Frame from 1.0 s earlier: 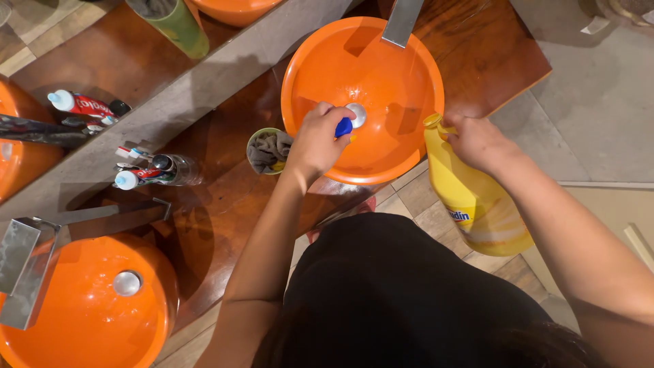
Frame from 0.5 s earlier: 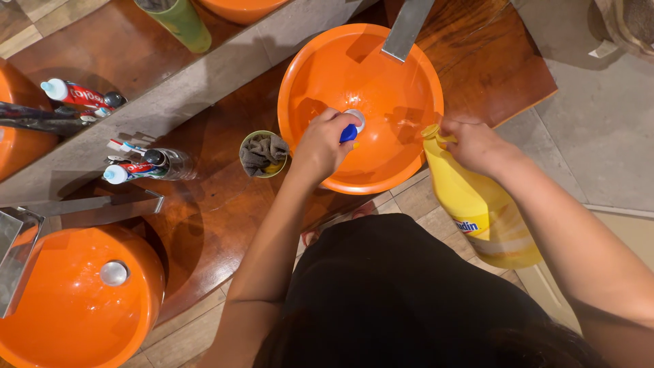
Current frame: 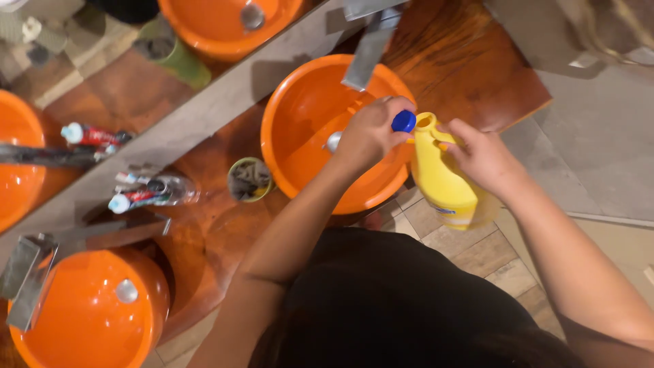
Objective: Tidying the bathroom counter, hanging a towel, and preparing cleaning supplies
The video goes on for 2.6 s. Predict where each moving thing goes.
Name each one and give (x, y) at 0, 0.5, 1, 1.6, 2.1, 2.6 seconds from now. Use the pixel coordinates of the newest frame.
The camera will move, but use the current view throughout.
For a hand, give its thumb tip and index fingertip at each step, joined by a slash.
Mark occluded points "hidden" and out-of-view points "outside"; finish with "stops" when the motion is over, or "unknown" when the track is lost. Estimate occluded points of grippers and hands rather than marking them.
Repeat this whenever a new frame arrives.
yellow bleach bottle: (446, 179) (460, 124) (462, 91) (487, 76) stops
blue bottle cap: (404, 122) (494, 67) (515, 28) (467, 72) hidden hidden
gray cleaning cloth: (248, 179) (248, 179) (248, 179) (248, 179) (249, 183) (212, 189)
green plastic cup: (251, 181) (251, 181) (251, 181) (251, 181) (251, 181) (234, 200)
left hand: (408, 136)/(414, 107) (500, 82)/(503, 52) (488, 62)/(522, 9) (478, 272)/(456, 232) (320, 274)/(279, 242) (240, 225)/(197, 191)
right hand: (439, 145)/(444, 135) (504, 93)/(503, 76) (506, 63)/(522, 46) (322, 186)/(312, 182) (262, 179)/(257, 175) (219, 172)/(216, 165)

